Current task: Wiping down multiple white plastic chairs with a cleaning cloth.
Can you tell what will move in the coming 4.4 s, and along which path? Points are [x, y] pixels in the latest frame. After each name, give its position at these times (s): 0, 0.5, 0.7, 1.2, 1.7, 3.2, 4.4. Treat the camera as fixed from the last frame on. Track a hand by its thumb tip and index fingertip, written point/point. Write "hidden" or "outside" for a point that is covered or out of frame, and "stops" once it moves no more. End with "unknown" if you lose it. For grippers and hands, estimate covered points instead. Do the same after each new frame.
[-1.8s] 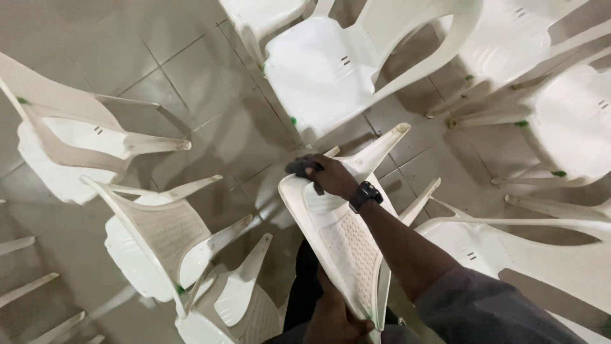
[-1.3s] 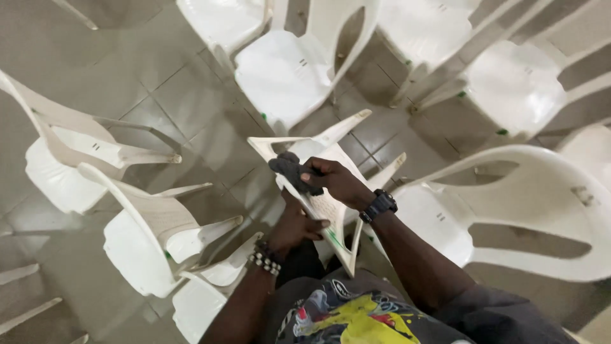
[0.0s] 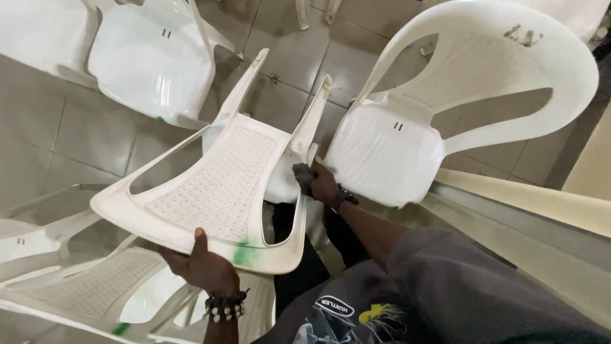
dark grey cleaning cloth: [304, 178] [306, 175] [294, 216] [267, 213] [257, 183] [191, 201] [278, 154]
white plastic chair with green mark: [234, 177] [233, 170] [230, 179] [242, 191] [226, 183] [252, 182] [247, 213]
left hand: [201, 230]/[161, 224] [204, 221]/[170, 213] [206, 225]/[171, 214] [210, 220]/[185, 215] [194, 224]/[187, 216] [240, 229]/[207, 223] [214, 250]/[204, 239]
right hand: [305, 177]/[303, 171] [306, 179]/[300, 163] [295, 224]/[289, 205] [270, 243]/[270, 217] [265, 196]/[266, 185] [210, 205]/[183, 197] [281, 163]/[274, 153]

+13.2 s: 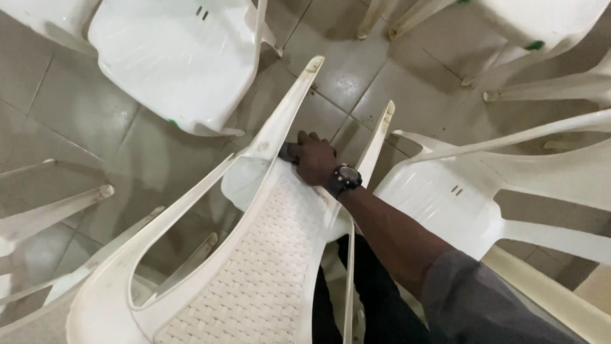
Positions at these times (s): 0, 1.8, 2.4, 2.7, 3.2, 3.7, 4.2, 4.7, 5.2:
dark grey cleaning cloth: [289, 152] [315, 168] [317, 287] [351, 176] [234, 287] [324, 165] [293, 211] outside [270, 312]
white plastic chair with green mark: hidden hidden [303, 228] [295, 251] [309, 253] [284, 256] [294, 276] [300, 291] [311, 279]
right hand: [302, 159]/[294, 151] [328, 174]/[323, 164] [326, 306]/[328, 282] [345, 177]/[358, 158] [239, 311]/[232, 267] [324, 166]/[322, 158] [287, 203]/[288, 183] outside [269, 309]/[243, 294]

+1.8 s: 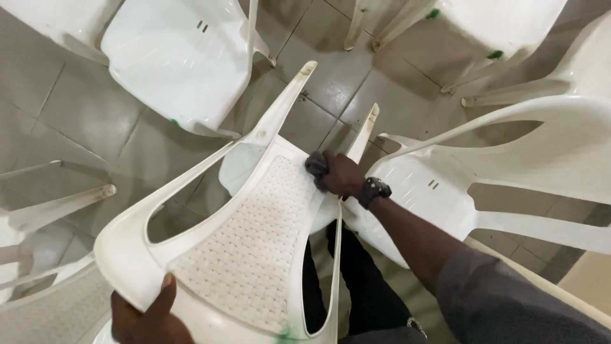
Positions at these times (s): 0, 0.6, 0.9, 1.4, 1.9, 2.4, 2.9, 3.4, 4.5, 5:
dark grey cleaning cloth: [317, 167] [313, 271] [350, 175] [236, 261] [325, 163] [293, 203] outside [268, 289] [216, 237] [331, 317]
white plastic chair with green mark: hidden [301, 212] [294, 230] [310, 230] [289, 231] [299, 246] [303, 262] [314, 249] [294, 264] [285, 246]
right hand: [329, 173]/[325, 163] [320, 289]/[323, 267] [345, 175]/[358, 158] [239, 283]/[235, 243] [325, 164]/[323, 157] [289, 195]/[290, 177] outside/[298, 329] [267, 286]/[244, 271] [218, 235]/[212, 230] outside

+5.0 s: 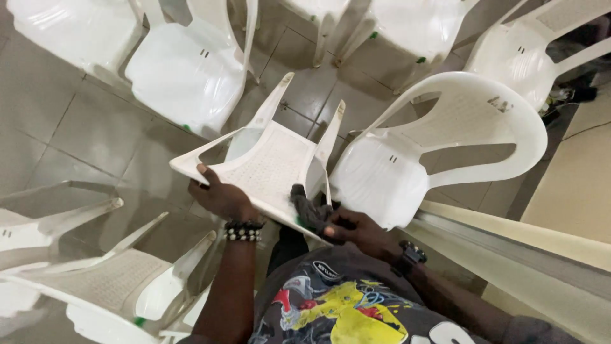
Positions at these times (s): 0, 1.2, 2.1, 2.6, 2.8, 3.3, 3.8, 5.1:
dark grey cleaning cloth: [308, 209] [325, 190] [385, 198] [392, 190] [383, 175] [387, 141] [343, 191] [397, 234]
white plastic chair with green mark: [270, 164] [313, 152] [353, 214] [352, 177] [339, 171] [310, 123] [327, 115] [327, 115]
left hand: [199, 169]/[201, 171] [198, 155]/[204, 169] [330, 138]/[318, 128] [278, 101]/[268, 96] [279, 89]/[272, 79] [267, 48]/[265, 40] [283, 90]/[278, 74] [415, 106]/[430, 71]
right hand: [327, 232]/[328, 231] [322, 208]/[319, 204] [368, 202]/[381, 187] [392, 169]/[399, 169] [386, 157]/[393, 154] [387, 144]/[398, 143] [362, 187]/[360, 183] [403, 236]/[395, 226]

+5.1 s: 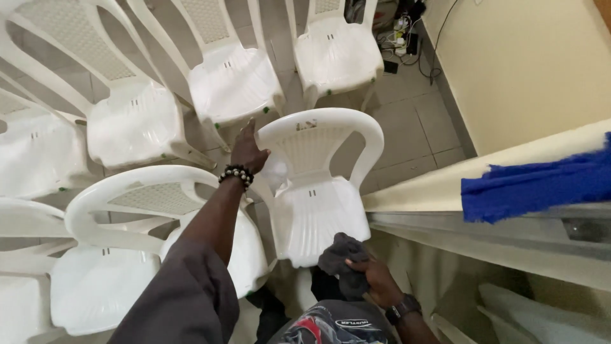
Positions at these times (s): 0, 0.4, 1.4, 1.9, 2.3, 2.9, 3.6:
dark grey cleaning cloth: [345, 261] [345, 261] [348, 226] [323, 191] [376, 150] [292, 209] [279, 222]
white plastic chair with lettering: [312, 186] [318, 189] [318, 212] [326, 216] [320, 209] [325, 206] [333, 201]
left hand: [268, 150]/[253, 119] [290, 142]/[288, 124] [326, 168]/[310, 167] [323, 166]/[327, 167] [322, 169]/[326, 168] [322, 165]/[325, 172] [313, 164]/[302, 180]
right hand: [348, 260]/[340, 253] [351, 262]/[346, 253] [342, 237]/[358, 221] [293, 206]/[308, 191] [356, 152]/[363, 148] [267, 223]/[276, 214] [268, 229]/[262, 239]

